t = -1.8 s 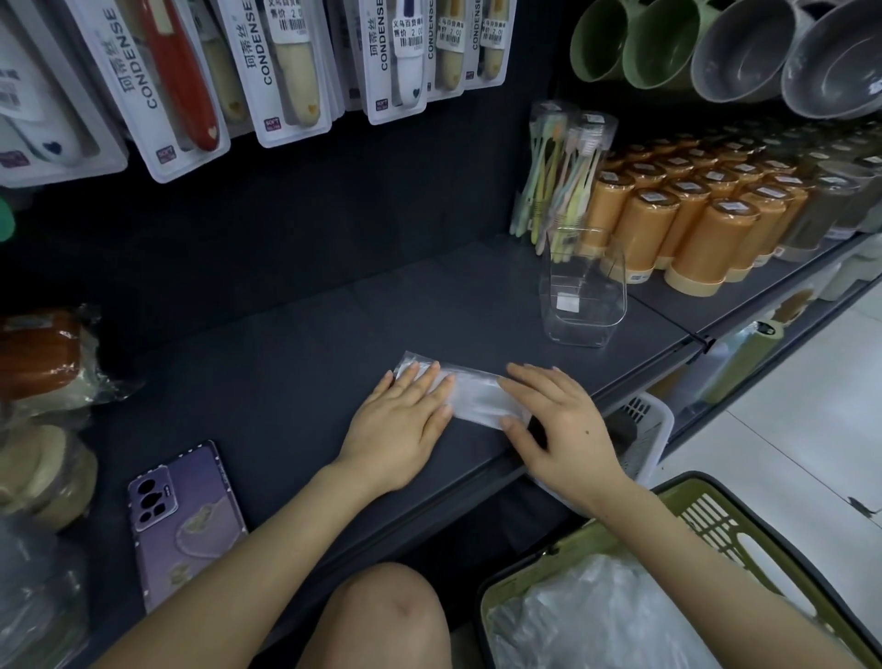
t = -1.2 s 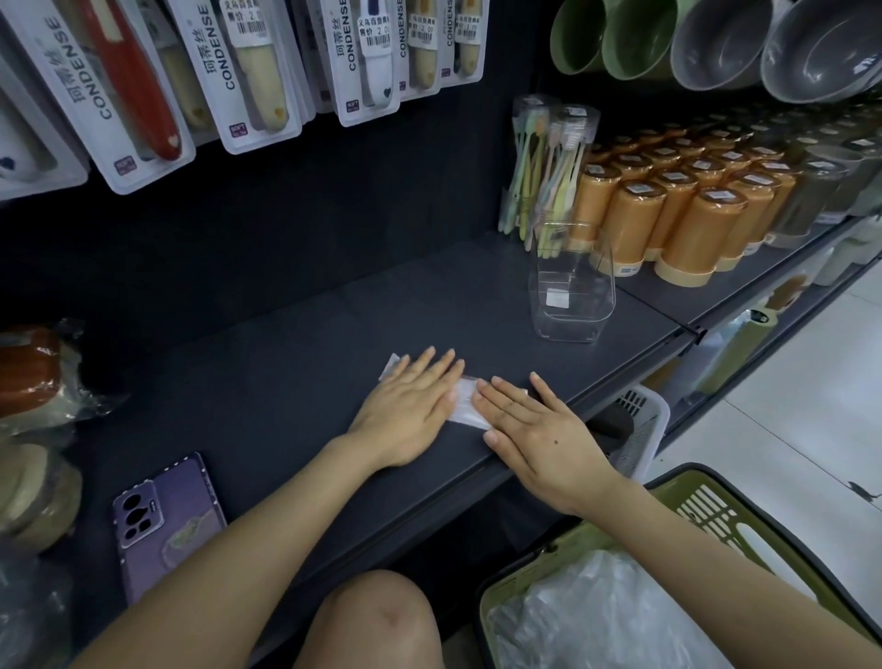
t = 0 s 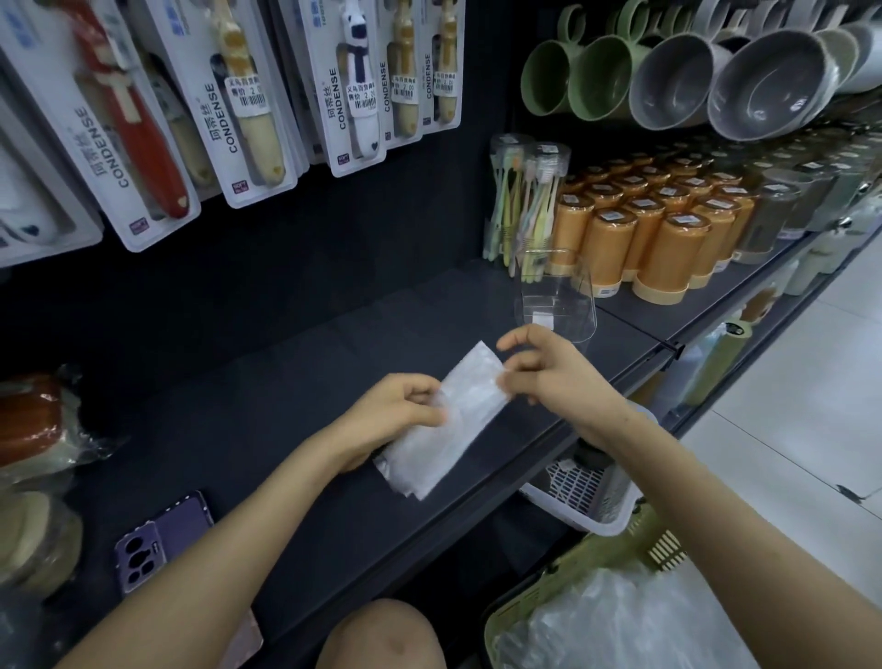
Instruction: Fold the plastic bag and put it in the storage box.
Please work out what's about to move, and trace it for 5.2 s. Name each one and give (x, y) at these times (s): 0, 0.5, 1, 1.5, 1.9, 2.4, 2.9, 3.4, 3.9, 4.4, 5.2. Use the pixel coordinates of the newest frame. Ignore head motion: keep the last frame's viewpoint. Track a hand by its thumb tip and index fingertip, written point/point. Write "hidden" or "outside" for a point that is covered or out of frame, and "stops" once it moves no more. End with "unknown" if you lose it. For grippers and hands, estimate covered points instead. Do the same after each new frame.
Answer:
folded translucent plastic bag: (446, 421) (444, 414) (454, 435) (491, 394) (505, 406) (515, 388) (571, 366) (551, 383) (523, 432) (506, 435) (486, 436)
clear plastic storage box: (555, 299) (555, 299) (555, 299) (555, 299) (555, 299) (555, 299) (551, 304) (515, 331) (453, 408) (451, 416) (437, 429)
left hand: (451, 419)/(447, 420) (445, 418)/(446, 396) (460, 422)/(454, 407) (493, 411)/(482, 395) (506, 422)/(484, 420) (503, 398)/(496, 391) (533, 249)/(516, 252) (475, 276)/(477, 271) (461, 372)/(429, 313) (430, 463)/(451, 336) (427, 494)/(421, 358)
right hand: (498, 380)/(497, 351) (457, 417)/(450, 407) (475, 397)/(461, 396) (505, 356)/(501, 363) (507, 357)/(509, 364) (549, 381)/(554, 385) (603, 352)/(612, 361) (584, 365)/(591, 372) (541, 401)/(548, 401) (504, 387)/(501, 390) (476, 422)/(481, 401)

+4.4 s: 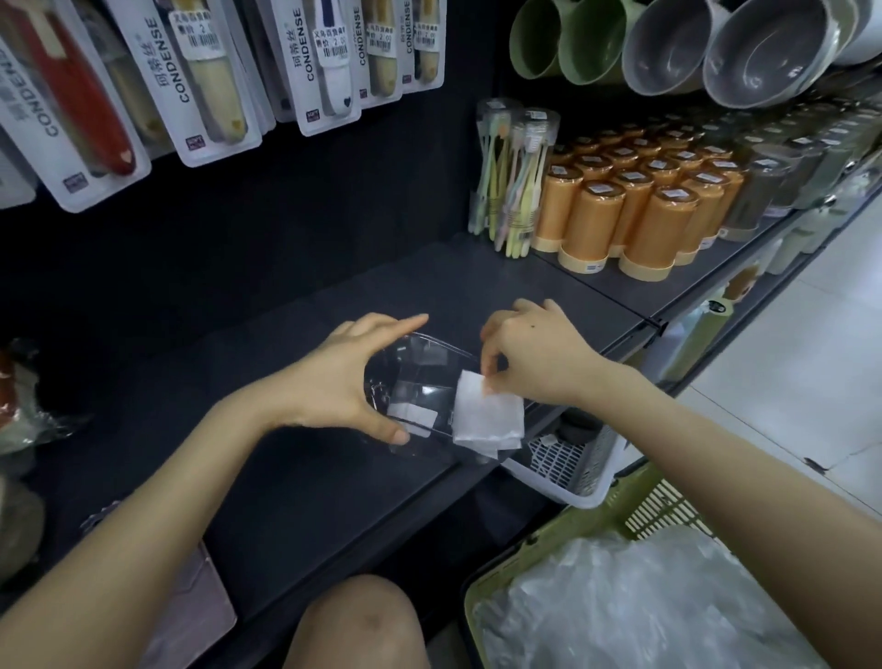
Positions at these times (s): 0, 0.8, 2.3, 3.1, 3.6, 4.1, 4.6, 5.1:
folded translucent plastic bag: (488, 412) (468, 413) (493, 333) stops
clear plastic storage box: (431, 393) (416, 407) (427, 387) (457, 315) (447, 311) (447, 311) (447, 311) (416, 306)
translucent plastic bag with handles: hidden hidden hidden hidden (640, 663) (607, 571) (441, 396) (346, 414)
left hand: (410, 441)/(432, 312) (406, 472)/(398, 333) (418, 441)/(405, 306) (487, 371)/(477, 309) (514, 461)/(509, 402) (572, 495)/(563, 467) (366, 360)/(377, 384) (230, 359)/(235, 363)
right hand: (487, 364)/(483, 367) (457, 400)/(463, 378) (493, 411)/(509, 374) (605, 603)/(617, 589) outside (664, 527)/(671, 551) (537, 329)/(513, 329) (459, 316)/(451, 310)

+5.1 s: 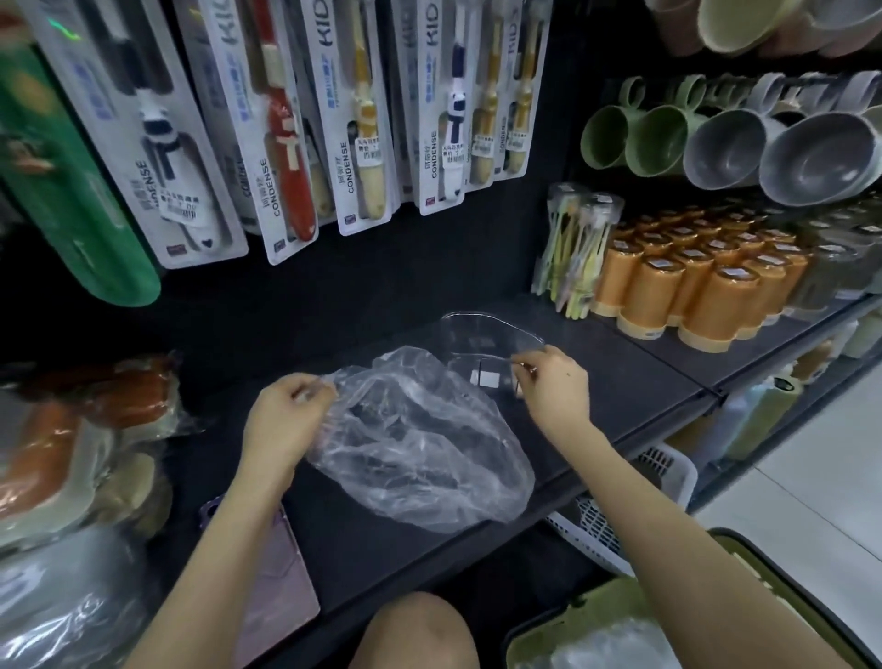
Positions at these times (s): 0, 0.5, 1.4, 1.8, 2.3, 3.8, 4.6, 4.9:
clear plastic storage box: (489, 353) (445, 321) stops
translucent plastic bag with handles: (420, 441) (423, 443) (459, 397) (445, 412) (449, 447) (463, 412) (461, 424) (455, 429)
left hand: (334, 383)/(336, 386) (353, 380)/(324, 369) (394, 343)/(405, 374) (362, 328)/(364, 370) (441, 310)/(419, 371) (347, 389)/(357, 416) (389, 432)/(398, 455) (365, 437)/(363, 437)
right hand: (522, 366)/(515, 360) (464, 418)/(468, 409) (488, 403)/(517, 356) (536, 416)/(529, 392) (471, 420)/(494, 320) (494, 398)/(496, 377) (549, 490)/(555, 501) (576, 484)/(575, 482)

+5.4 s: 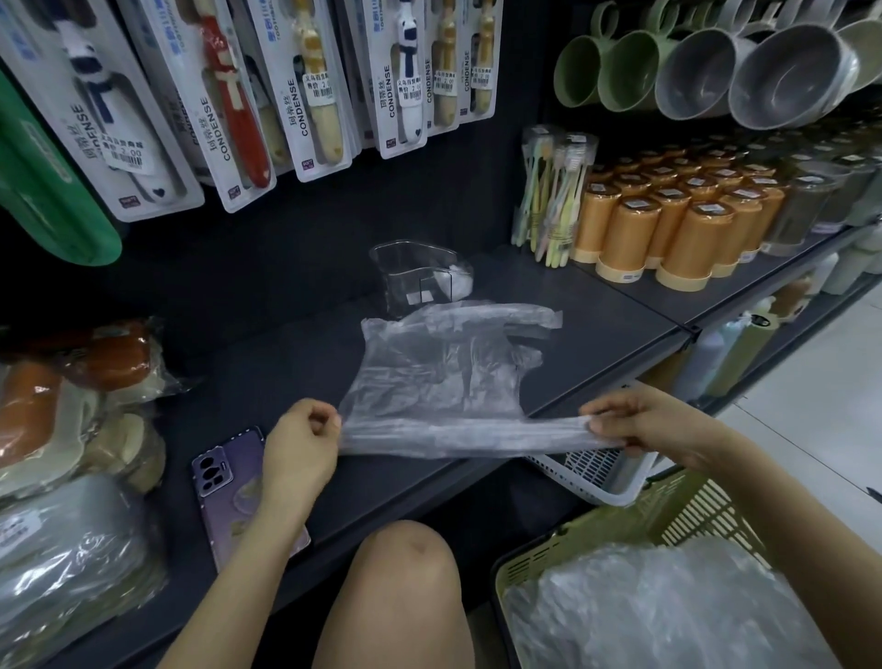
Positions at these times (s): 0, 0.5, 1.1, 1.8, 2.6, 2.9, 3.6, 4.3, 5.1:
translucent plastic bag with handles: (444, 382) (443, 401) (433, 402) (412, 420) (424, 424) (425, 409) (418, 403) (457, 419) (447, 404)
left hand: (330, 412)/(335, 415) (360, 322)/(364, 346) (350, 301)/(359, 304) (348, 338)/(358, 315) (340, 304)/(344, 294) (343, 297)/(352, 291) (338, 290)/(348, 285) (359, 334)/(354, 318) (439, 440)/(430, 381)
right hand: (587, 425)/(578, 424) (500, 303)/(506, 278) (506, 312)/(522, 333) (531, 340)/(543, 356) (589, 349)/(585, 353) (578, 338)/(597, 348) (584, 304)/(571, 307) (455, 311)/(454, 306) (441, 413)/(441, 397)

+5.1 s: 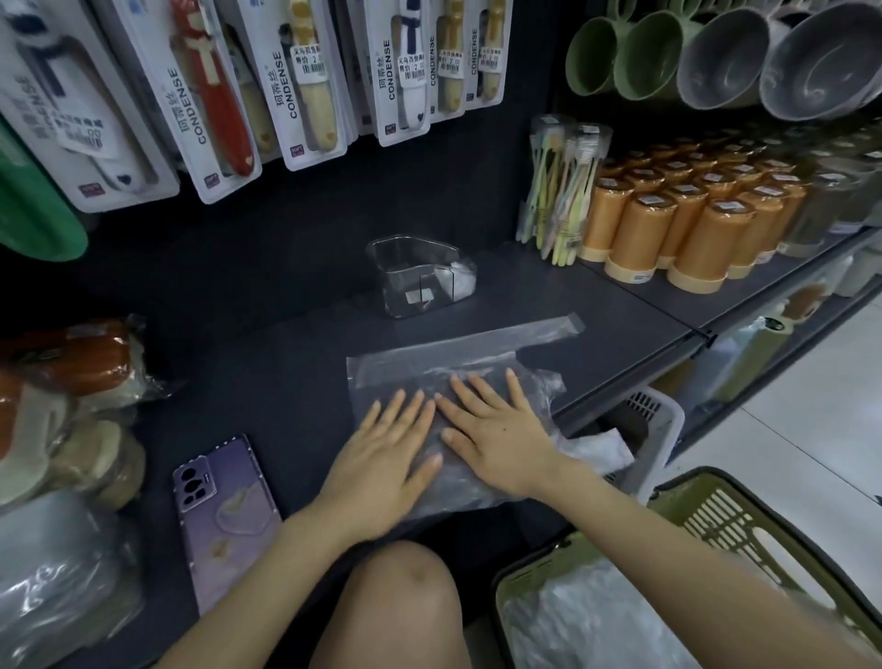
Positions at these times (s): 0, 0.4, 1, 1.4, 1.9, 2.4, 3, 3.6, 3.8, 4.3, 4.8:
translucent plastic bag with handles: (448, 414) (451, 424) (442, 428) (421, 414) (426, 416) (428, 405) stops
left hand: (440, 457)/(430, 388) (446, 449)/(424, 393) (330, 401)/(395, 417) (339, 411)/(340, 438) (334, 413)/(338, 423) (329, 417)/(315, 398) (399, 412)/(365, 365) (392, 420)/(370, 367) (398, 421)/(371, 367) stops
right hand: (442, 424)/(441, 404) (503, 528)/(488, 459) (499, 422)/(502, 449) (439, 351)/(459, 392) (471, 380)/(481, 375) (429, 383)/(442, 387) (425, 388)/(434, 385) (427, 382)/(437, 382) (426, 366)/(433, 349) (480, 399)/(473, 366) (451, 420)/(438, 383)

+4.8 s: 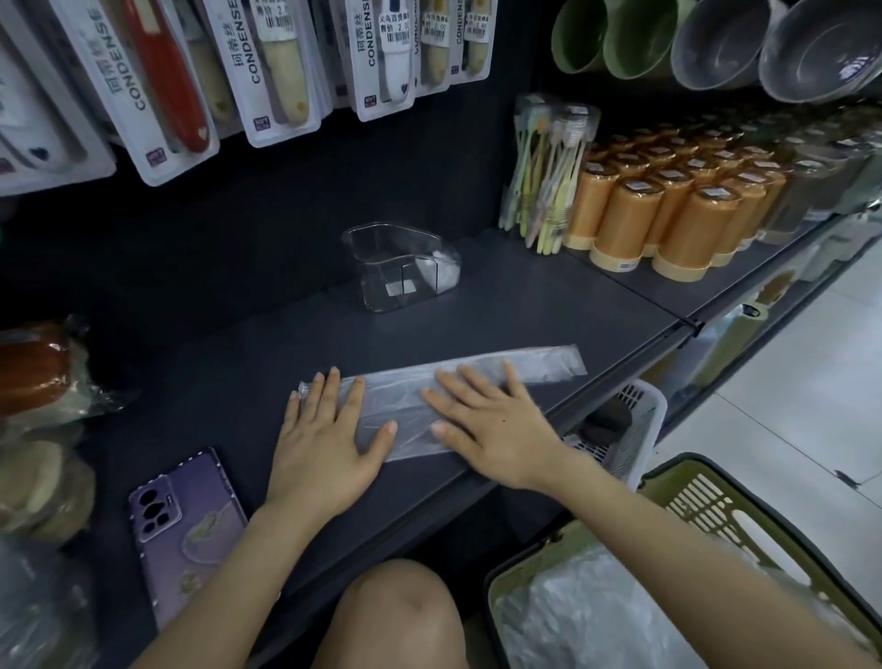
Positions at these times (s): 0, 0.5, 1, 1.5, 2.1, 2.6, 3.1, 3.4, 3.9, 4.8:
translucent plastic bag with handles: (420, 404) (433, 401) (459, 411) (455, 405) (460, 405) (461, 407) (482, 406) (495, 415) (509, 425) (443, 369)
left hand: (390, 422)/(358, 365) (377, 417)/(353, 371) (374, 409)/(373, 434) (367, 380)/(361, 407) (430, 395)/(410, 363) (447, 411)/(415, 357) (449, 410)/(416, 355) (456, 410)/(419, 338) (522, 445)/(509, 416) (458, 382)/(463, 366)
right hand: (443, 425)/(425, 381) (475, 420)/(483, 424) (508, 380)/(517, 400) (488, 378)/(512, 396) (493, 381)/(511, 393) (455, 409)/(447, 388) (589, 359)/(592, 329) (598, 412)/(612, 433) (596, 442)/(620, 451) (485, 377)/(482, 378)

